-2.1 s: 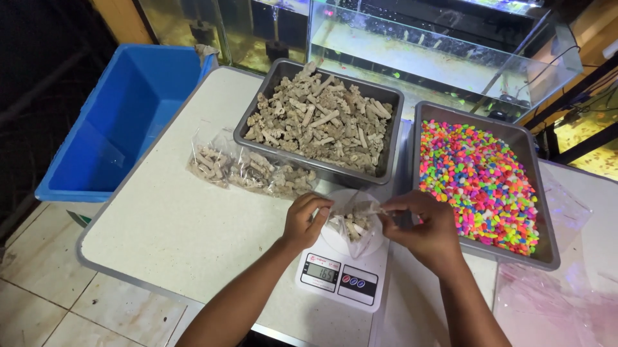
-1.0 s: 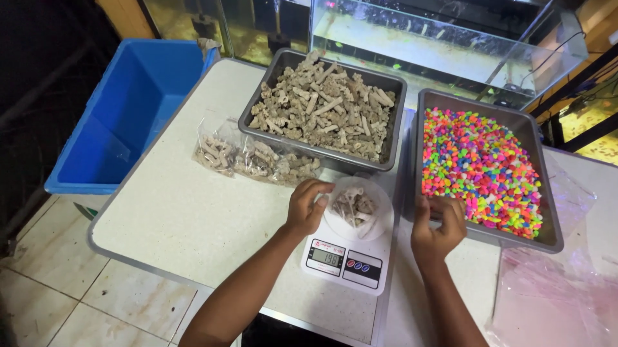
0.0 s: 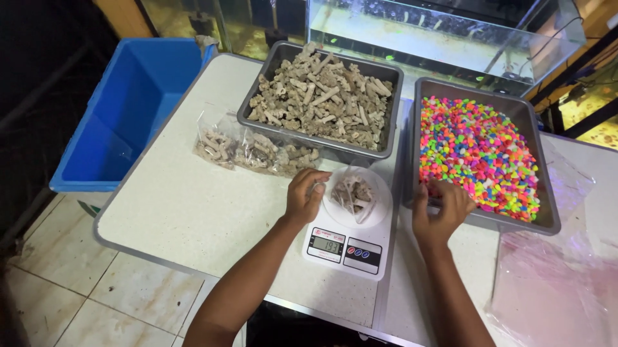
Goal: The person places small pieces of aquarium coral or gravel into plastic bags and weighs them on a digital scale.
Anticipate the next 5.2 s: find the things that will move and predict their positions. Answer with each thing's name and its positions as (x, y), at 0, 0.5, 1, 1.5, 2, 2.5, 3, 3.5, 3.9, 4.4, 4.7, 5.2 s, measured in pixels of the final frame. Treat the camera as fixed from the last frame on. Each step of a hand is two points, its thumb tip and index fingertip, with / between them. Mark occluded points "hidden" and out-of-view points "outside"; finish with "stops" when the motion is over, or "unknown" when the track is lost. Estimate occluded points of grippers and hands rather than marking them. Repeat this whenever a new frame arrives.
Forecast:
small beige coral piece: hidden (367, 137) (373, 138) (379, 165) hidden hidden hidden hidden hidden hidden hidden hidden
small beige coral piece: hidden hidden hidden hidden hidden hidden hidden hidden (378, 142) (382, 159) hidden hidden
right hand: (420, 186)/(427, 184) (369, 137)/(368, 133) (375, 143)/(378, 142) (387, 167)/(383, 163) (414, 191)/(417, 191) (389, 146)/(395, 137) (365, 144)/(367, 140) (366, 141)/(363, 140) (381, 143)/(376, 141) (391, 163)/(387, 159) (415, 190)/(416, 189) (403, 197)/(409, 193)

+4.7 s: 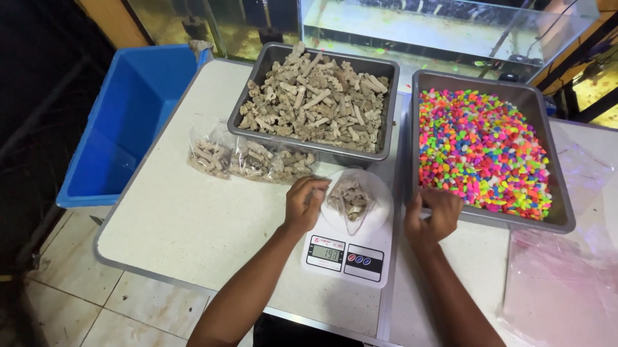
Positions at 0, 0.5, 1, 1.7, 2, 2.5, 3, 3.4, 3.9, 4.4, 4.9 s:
clear plastic bag of coral pieces: (350, 199) (350, 199) (350, 199) (351, 201) (359, 212) (361, 212) (360, 215) (351, 214) (246, 172) (256, 198) (276, 199)
left hand: (320, 186)/(330, 180) (319, 185)/(330, 179) (337, 239)/(330, 168) (356, 230)/(355, 175) (364, 237)/(362, 189) (363, 224)/(360, 194) (366, 225)/(362, 200) (354, 214)/(350, 198) (249, 168)/(229, 161) (276, 197)/(250, 192) (271, 237)/(264, 172)
right hand: (413, 193)/(415, 191) (401, 201)/(407, 195) (401, 201)/(408, 195) (393, 216)/(399, 202) (369, 238)/(386, 205) (366, 228)/(375, 203) (369, 224)/(374, 209) (379, 219)/(378, 206) (396, 209)/(405, 197) (402, 204)/(408, 198) (401, 205)/(408, 196)

